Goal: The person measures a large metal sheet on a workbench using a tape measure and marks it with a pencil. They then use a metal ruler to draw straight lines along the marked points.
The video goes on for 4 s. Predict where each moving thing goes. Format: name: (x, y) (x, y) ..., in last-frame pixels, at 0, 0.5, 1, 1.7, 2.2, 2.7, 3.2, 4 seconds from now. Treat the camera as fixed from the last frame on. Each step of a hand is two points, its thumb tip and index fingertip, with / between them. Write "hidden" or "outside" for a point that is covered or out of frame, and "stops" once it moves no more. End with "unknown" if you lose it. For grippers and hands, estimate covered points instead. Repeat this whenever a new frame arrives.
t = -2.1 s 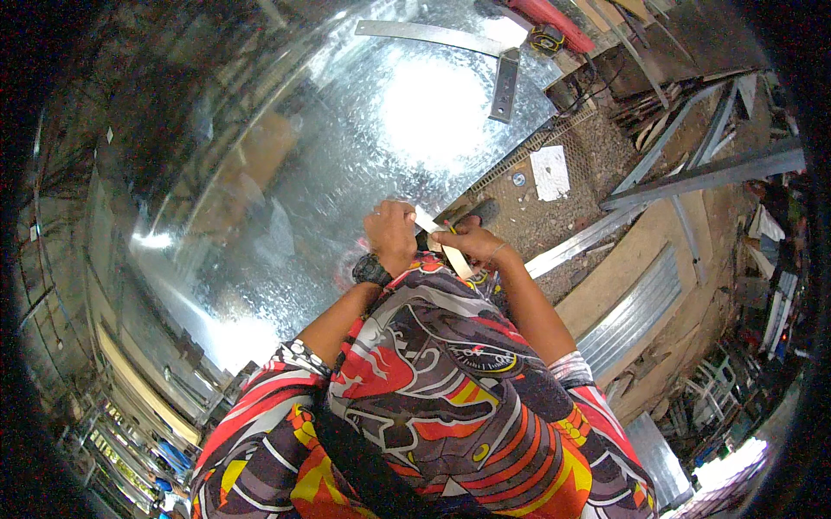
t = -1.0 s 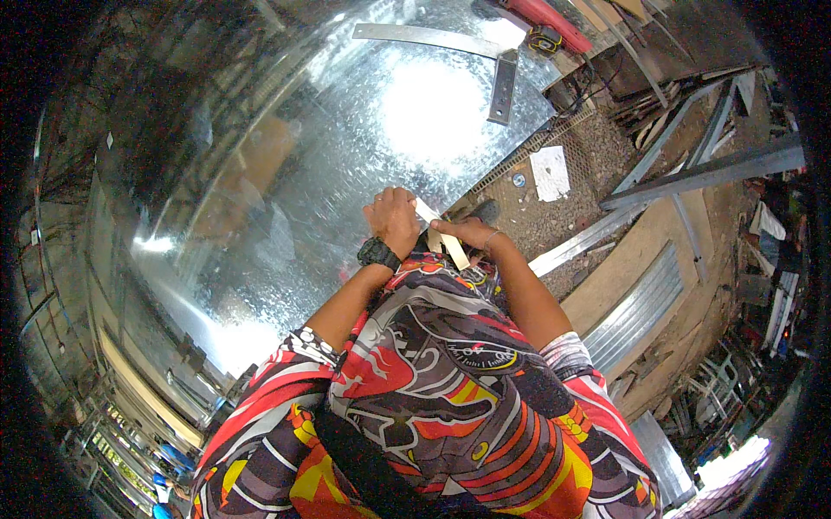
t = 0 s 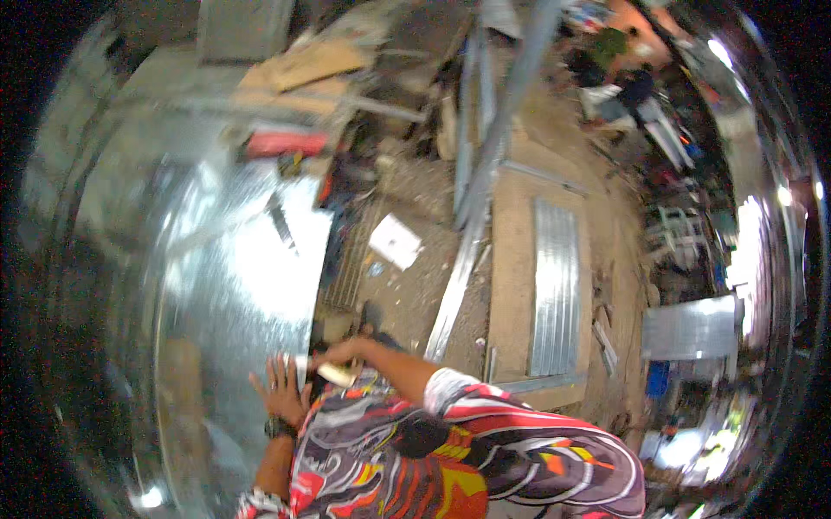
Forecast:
roll of masking tape: (336, 375) (322, 371) (326, 368) (327, 370) (364, 359) (372, 352) (366, 368) (360, 368)
left hand: (309, 382)/(291, 357) (297, 361)/(279, 344) (300, 361)/(276, 337) unknown
right hand: (310, 364)/(323, 369) (297, 366)/(302, 363) (302, 367)/(302, 361) (307, 370)/(304, 367) (343, 352)/(344, 351) (350, 340)/(350, 341) (356, 355)/(347, 352) (360, 374)/(360, 358)

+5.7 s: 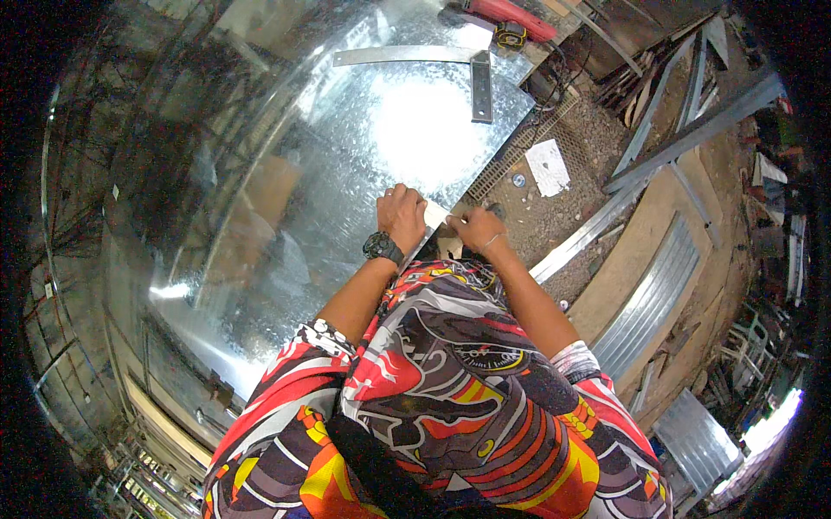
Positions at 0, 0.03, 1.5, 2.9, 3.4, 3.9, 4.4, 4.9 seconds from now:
roll of masking tape: (451, 243) (451, 243) (438, 241) (525, 241) (543, 223) hidden hidden hidden
left hand: (423, 204)/(419, 202) (422, 203)/(417, 200) (431, 242)/(441, 213) (443, 204)/(445, 197) (438, 199)/(442, 191) (472, 217)/(471, 204) (519, 215)/(518, 187) (491, 216)/(490, 190)
right hand: (448, 219)/(466, 228) (449, 219)/(466, 227) (435, 223)/(434, 220) (525, 241)/(523, 239) (542, 225)/(545, 228) (613, 217)/(617, 211) (724, 238)/(730, 211) (763, 280)/(781, 237)

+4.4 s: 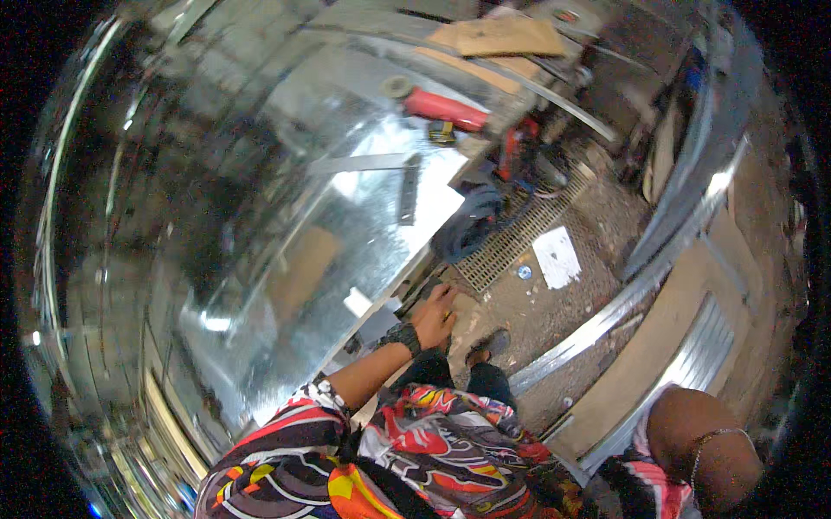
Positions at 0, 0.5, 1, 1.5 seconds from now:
roll of masking tape: hidden hidden (479, 170) (498, 100)
yellow pencil: hidden (414, 320) (347, 305) (342, 248)
left hand: (451, 316)/(453, 289) (406, 316)/(405, 292) (338, 274)/(333, 249) (318, 226)/(307, 217)
right hand: (593, 358)/(617, 313) (366, 432)/(370, 375) (488, 156)/(491, 136) (496, 111)/(494, 92)

